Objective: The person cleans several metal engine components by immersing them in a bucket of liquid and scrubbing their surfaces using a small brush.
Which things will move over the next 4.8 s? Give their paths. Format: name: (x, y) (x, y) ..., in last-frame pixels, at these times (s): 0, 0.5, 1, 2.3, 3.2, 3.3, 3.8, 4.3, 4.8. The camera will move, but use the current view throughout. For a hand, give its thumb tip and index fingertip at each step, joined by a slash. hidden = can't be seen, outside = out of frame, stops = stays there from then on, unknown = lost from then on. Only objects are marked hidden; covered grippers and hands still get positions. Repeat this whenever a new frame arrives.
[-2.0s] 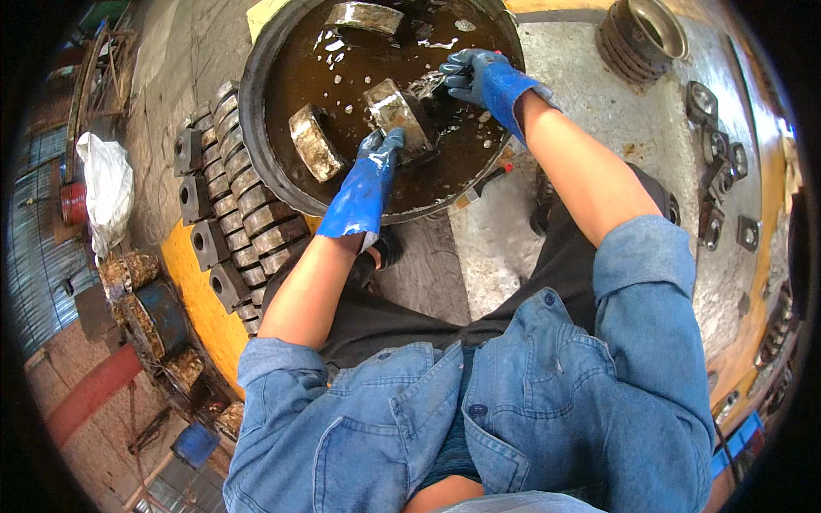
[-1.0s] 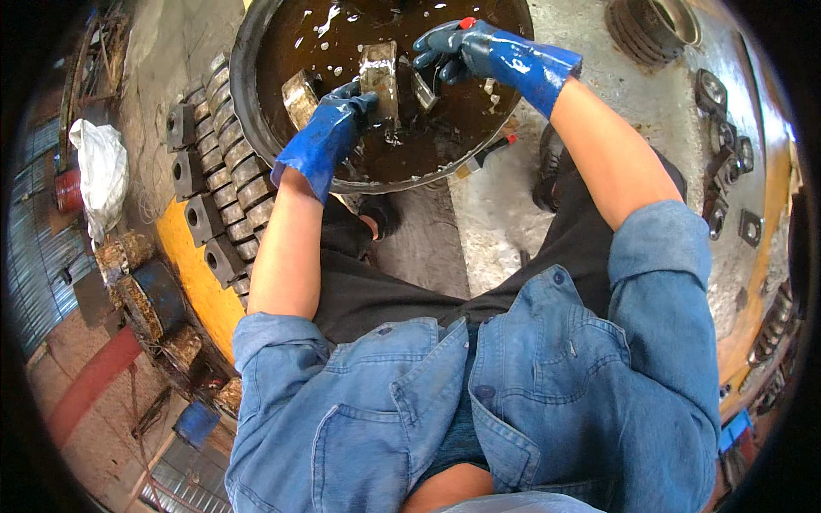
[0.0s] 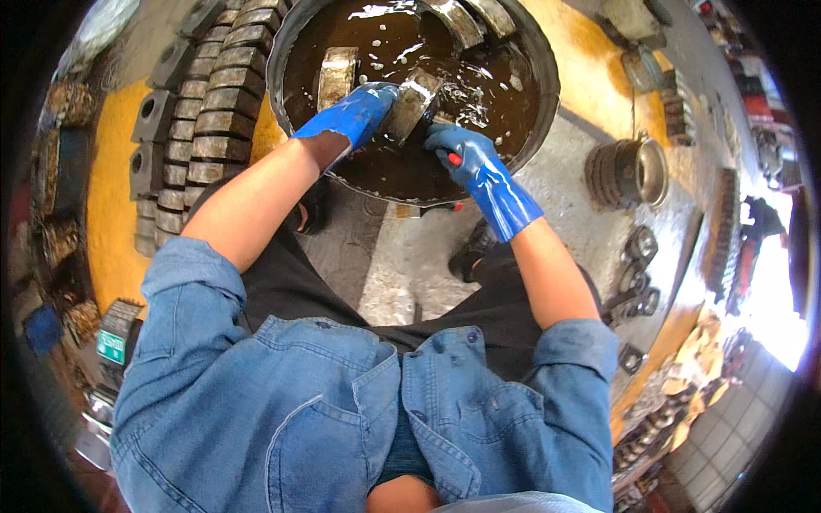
curved metal bearing block with bolt holes: (410, 105) (404, 108) (411, 106) (413, 111) (413, 111) (413, 111) (430, 100) (433, 110) (449, 98)
paintbrush with red-tipped black handle: (444, 131) (463, 108) (425, 171) (475, 87) (454, 90) (477, 87) (510, 96) (509, 93) (523, 96)
left hand: (390, 99)/(403, 97) (381, 100)/(391, 96) (389, 94)/(400, 87) (406, 55)/(412, 52) (401, 49)/(410, 49) (410, 63)/(409, 55) (422, 134)/(408, 79) (428, 148)/(407, 90) (451, 126)/(440, 99)
right hand: (445, 149)/(430, 140) (478, 104)/(468, 97) (437, 186)/(426, 177) (502, 64)/(485, 65) (491, 74)/(479, 70) (509, 71)/(497, 67) (525, 80)/(517, 77) (521, 73)/(516, 72) (534, 74)/(525, 77)

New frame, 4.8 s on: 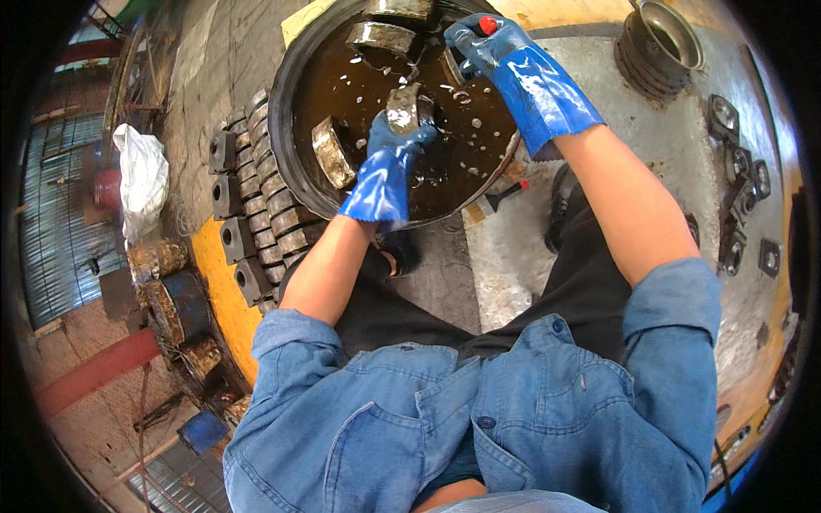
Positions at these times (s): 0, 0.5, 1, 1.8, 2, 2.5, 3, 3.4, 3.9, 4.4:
curved metal bearing block with bolt holes: (407, 110) (427, 104) (393, 93) (381, 92) (378, 97) (419, 106) (417, 107) (411, 104) (454, 98) (422, 118)
paintbrush with red-tipped black handle: (463, 58) (488, 36) (480, 31) (488, 34) (477, 32) (481, 35) (485, 30) (496, 16) (487, 13) (448, 62)
left hand: (435, 128)/(417, 110) (394, 65)/(401, 65) (369, 108)/(363, 76) (390, 91)/(374, 98) (399, 130)/(388, 105) (417, 118)/(417, 116) (457, 119)/(463, 98) (463, 113)/(461, 115) (428, 126)/(428, 77) (420, 153)/(390, 106)
right hand: (452, 32)/(451, 41) (479, 5)/(479, 17) outside/(477, 11) (481, 0)/(480, 15) (468, 4)/(467, 17) (480, 1)/(486, 12) outside outside outside (443, 27)/(437, 31)

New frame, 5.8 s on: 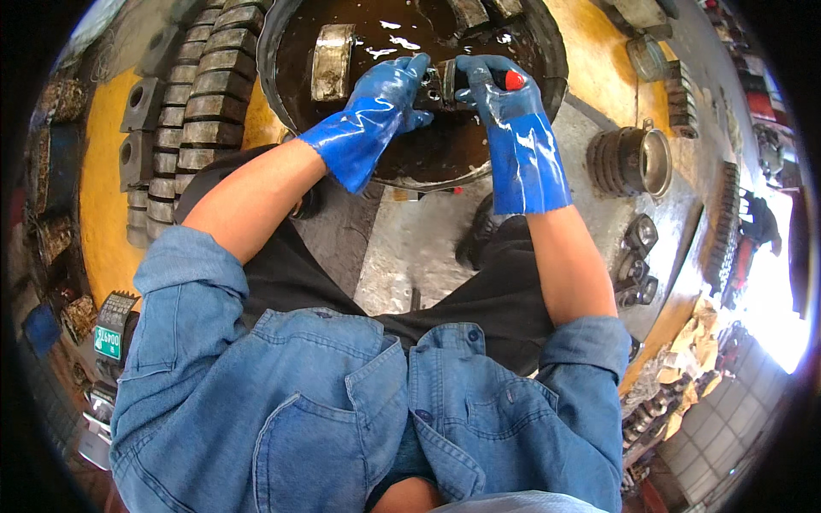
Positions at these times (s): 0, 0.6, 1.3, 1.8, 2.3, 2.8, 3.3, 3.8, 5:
paintbrush with red-tipped black handle: (466, 83) (527, 98) (509, 88) (498, 90) (489, 92) (456, 108) (443, 108) (453, 87) (494, 84)
left hand: (423, 112)/(427, 60) (416, 112)/(414, 56) (418, 115)/(410, 55) (418, 115)/(411, 56) (418, 115)/(405, 54) (424, 113)/(404, 52) (420, 115)/(408, 60) stops
right hand: (468, 66)/(464, 63) (538, 76)/(525, 78) (523, 65)/(514, 59) (508, 73)/(502, 65) (488, 112)/(482, 98) (455, 141)/(439, 130) (447, 128)/(427, 119) (451, 116)/(437, 104) (493, 43)/(482, 41)

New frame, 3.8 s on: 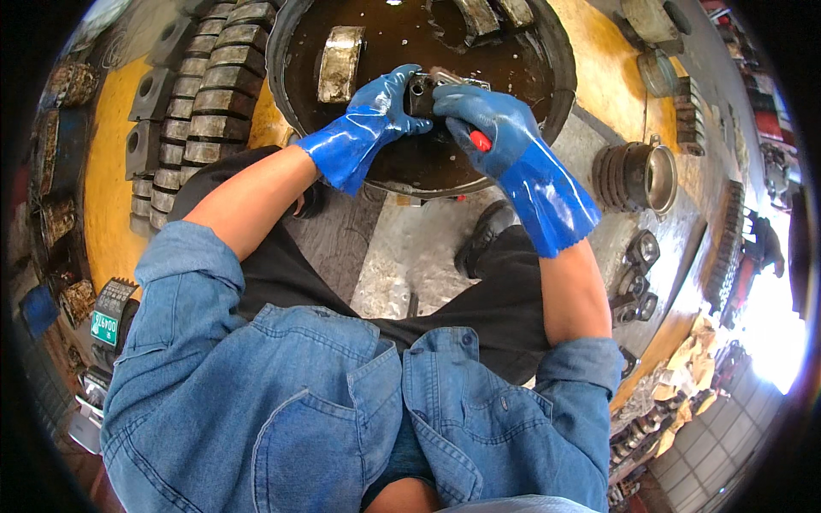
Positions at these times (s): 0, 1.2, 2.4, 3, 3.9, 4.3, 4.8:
curved metal bearing block with bolt holes: (444, 96) (447, 97) (447, 100) (461, 99) (447, 98) stops
paintbrush with red-tipped black handle: (457, 95) (498, 93) (467, 61) (522, 101) (505, 90) (516, 89) (474, 84)
right hand: (453, 124)/(440, 111) (498, 51)/(488, 49) (494, 41)/(482, 41) (520, 85)/(520, 91) (516, 57)/(505, 58) (521, 76)/(511, 76) (488, 71)/(478, 70)

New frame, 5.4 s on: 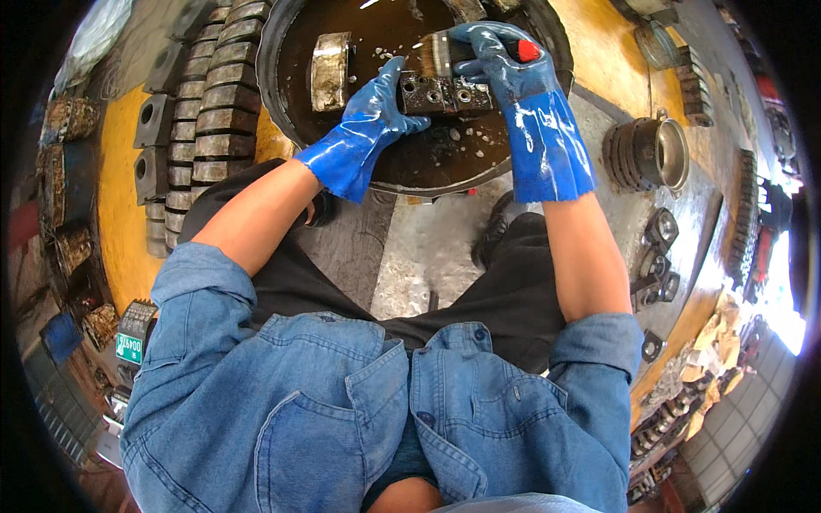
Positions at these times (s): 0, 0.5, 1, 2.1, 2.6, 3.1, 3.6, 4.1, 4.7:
paintbrush with red-tipped black handle: (460, 53) (461, 70) (489, 102) (492, 105) (487, 103) (502, 104) (515, 69) (501, 75) (498, 73)
right hand: (458, 53)/(452, 48) (464, 57)/(463, 51) (494, 76)/(488, 77) (506, 139)/(481, 122) (502, 139)/(477, 123) (497, 94)/(489, 87) (519, 44)/(511, 42) (510, 44)/(502, 43) (506, 41)/(501, 42)

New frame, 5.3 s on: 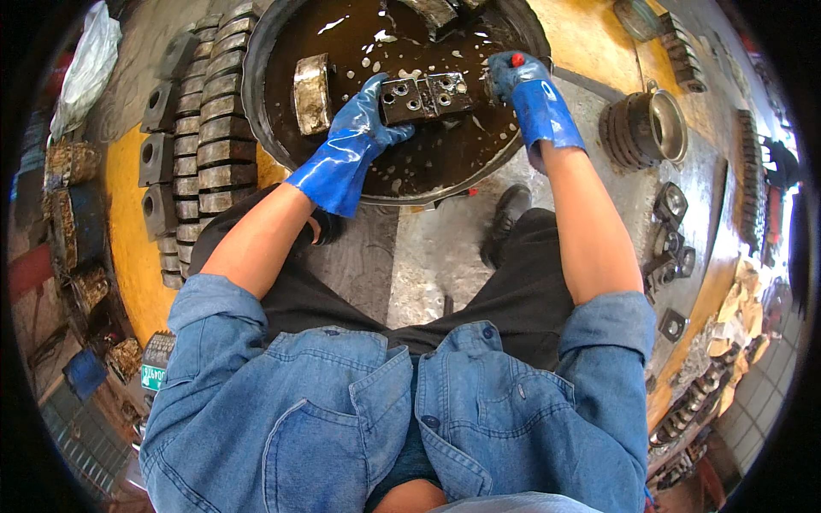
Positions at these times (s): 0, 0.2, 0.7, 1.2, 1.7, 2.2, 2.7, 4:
paintbrush with red-tipped black handle: (495, 81) (490, 80) (463, 73) (433, 65) (455, 67) outside (466, 10) (466, 10)
left hand: (410, 131)/(387, 76) (411, 132)/(386, 77) (412, 131)/(386, 76) (410, 133)/(386, 77) (409, 131)/(389, 73) (411, 135)/(388, 79) (425, 123)/(412, 65) (371, 123)/(383, 71)
right hand: (491, 62)/(492, 66) (490, 56)/(487, 58) (474, 53)/(466, 51) (433, 60)/(425, 49) (460, 50)/(453, 47) outside (541, 26)/(536, 28) (532, 158)/(523, 153)

